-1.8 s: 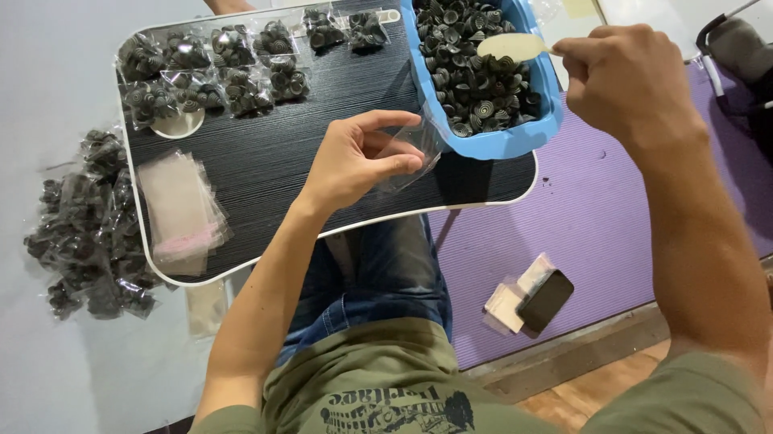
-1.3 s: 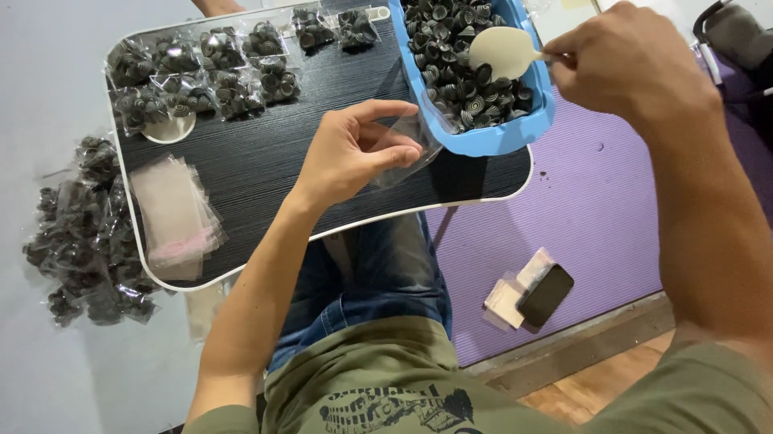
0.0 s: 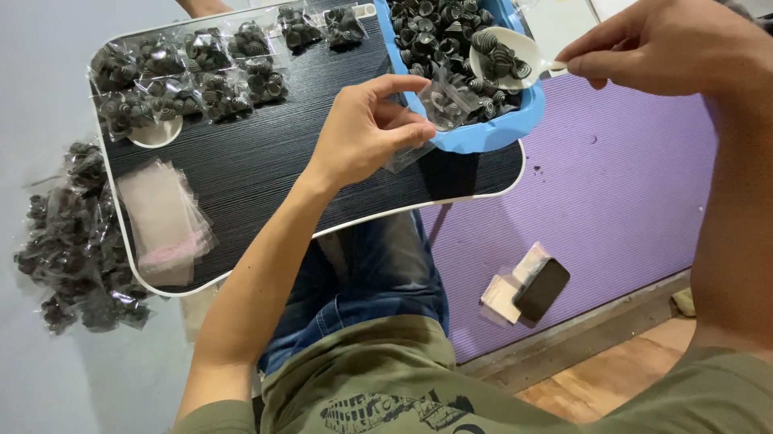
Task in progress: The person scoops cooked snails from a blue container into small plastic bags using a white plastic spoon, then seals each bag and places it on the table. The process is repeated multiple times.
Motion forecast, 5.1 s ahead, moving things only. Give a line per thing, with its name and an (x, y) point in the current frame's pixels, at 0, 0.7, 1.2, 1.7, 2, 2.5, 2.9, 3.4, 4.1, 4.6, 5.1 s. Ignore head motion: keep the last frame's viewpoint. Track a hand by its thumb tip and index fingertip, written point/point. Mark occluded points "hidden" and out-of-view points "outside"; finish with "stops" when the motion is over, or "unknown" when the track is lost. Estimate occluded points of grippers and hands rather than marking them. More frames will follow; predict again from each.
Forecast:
white plastic spoon: (519, 60) (508, 79) (501, 77) (487, 63) (488, 48) (494, 22) (492, 17) (484, 12) hidden hidden (500, 12)
small clear plastic bag: (432, 118) (439, 125) (436, 128) (436, 123) (438, 116) (443, 102) (443, 96) (444, 86) (454, 67) (448, 66) (400, 76)
left hand: (435, 133)/(430, 84) (456, 128)/(452, 81) (455, 123)/(445, 73) (451, 112)/(438, 61) (452, 103)/(437, 51) (455, 95)/(438, 41) (457, 91)/(439, 34) (458, 88)/(441, 30) (461, 90)/(450, 27) (427, 109)/(437, 67) (380, 103)/(387, 82)
right hand: (576, 64)/(563, 64) (560, 82)/(552, 83) (554, 74)/(546, 79) (537, 72)/(530, 72) (531, 70)/(528, 59) (537, 58)/(527, 40) (537, 52)/(526, 28) (536, 43)/(522, 20) outside/(551, 22) (495, 8)/(527, 30) (514, 30)/(492, 63)

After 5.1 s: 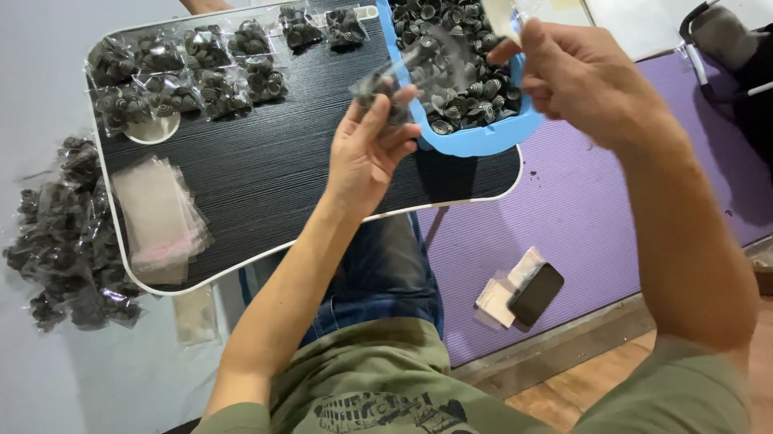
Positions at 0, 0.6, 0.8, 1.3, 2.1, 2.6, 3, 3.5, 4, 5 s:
white plastic spoon: (505, 19) (514, 73) (502, 79) (506, 66) (507, 69) (517, 30) (533, 105) (511, 117) (516, 105) (491, 72)
small clear plastic bag: (405, 80) (380, 101) (383, 101) (392, 97) (405, 102) (409, 99) (394, 95) stops
left hand: (384, 105)/(391, 85) (350, 98)/(365, 93) (356, 98)/(370, 88) (367, 94)/(378, 83) (389, 99)/(398, 88) (378, 97)/(403, 91) (361, 101)/(399, 91) (363, 105)/(397, 93) (363, 105)/(390, 91) (366, 106)/(384, 87)
right hand: (519, 37)/(495, 69) (546, 74)/(556, 97) (529, 82)/(535, 95) (535, 75)/(537, 92) (546, 68)/(565, 90) (567, 34)/(581, 55) (564, 110)/(592, 110) (539, 113)/(557, 134) (542, 105)/(563, 123) (512, 84)/(525, 96)

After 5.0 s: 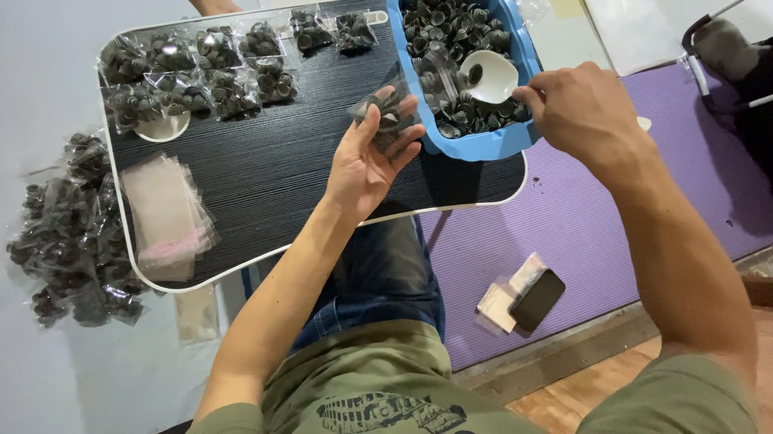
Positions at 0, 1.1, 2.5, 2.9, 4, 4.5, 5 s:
white plastic spoon: (496, 80) (507, 24) (486, 30) stops
small clear plastic bag: (399, 102) (405, 104) (327, 116) (332, 107) (324, 117) (324, 121) (333, 118)
left hand: (373, 111)/(391, 92) (376, 107)/(398, 93) (317, 108)/(324, 96) (326, 100)/(317, 85) (307, 94)/(313, 85) (303, 107)/(314, 99) (328, 107)/(320, 100)
right hand: (518, 91)/(530, 103) (553, 55)/(555, 50) (346, 126)/(353, 101) (342, 86)/(338, 87) (328, 96)/(320, 86) (348, 112)/(320, 105) (351, 108)/(330, 106)

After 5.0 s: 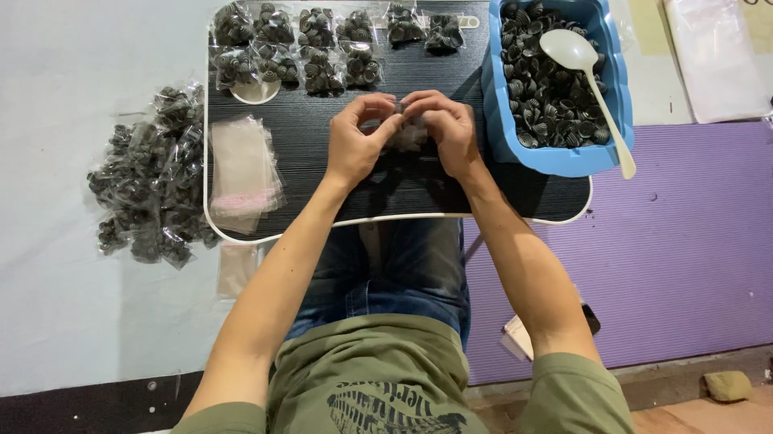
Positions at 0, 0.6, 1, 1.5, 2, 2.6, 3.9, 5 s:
small clear plastic bag: (405, 128) (403, 115) (391, 113) (414, 82) (398, 71) stops
small clear plastic bag: hidden hidden hidden hidden hidden (243, 170) (418, 190) (479, 178)
left hand: (401, 116)/(395, 108) (416, 126)/(404, 101) (405, 117)/(392, 99) (395, 123)/(386, 106) (254, 181)/(252, 156) (244, 182)/(238, 175) (419, 191)/(419, 172) (478, 191)/(483, 175)
right hand: (423, 121)/(403, 115) (428, 106)/(419, 85) (410, 108)/(411, 80) (426, 61)/(423, 51) (412, 48)/(413, 35) (417, 97)/(415, 81) (435, 175)/(422, 180) (495, 167)/(494, 150)

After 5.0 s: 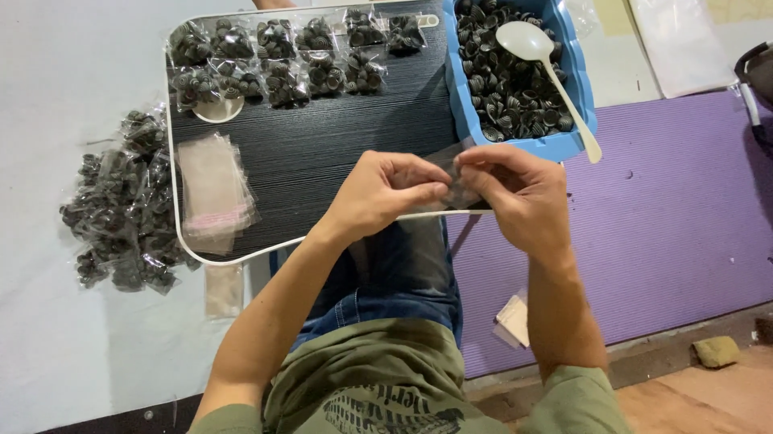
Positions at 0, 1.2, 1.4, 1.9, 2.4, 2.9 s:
white plastic spoon: (540, 55) (551, 51) (547, 67) (538, 77) (559, 81) (551, 103)
small clear plastic bag: (447, 178) (443, 150) (449, 148) (463, 138) (475, 121) (478, 121)
left hand: (447, 191)/(451, 175) (445, 158)/(443, 125) (450, 151)/(448, 118) (459, 146)/(459, 122) (464, 131)/(457, 100) (475, 132)/(468, 97)
right hand: (461, 166)/(458, 150) (593, 75)/(593, 92) (581, 78)/(581, 89) (571, 93)/(571, 105) (601, 96)/(597, 119) (598, 109)/(601, 134)

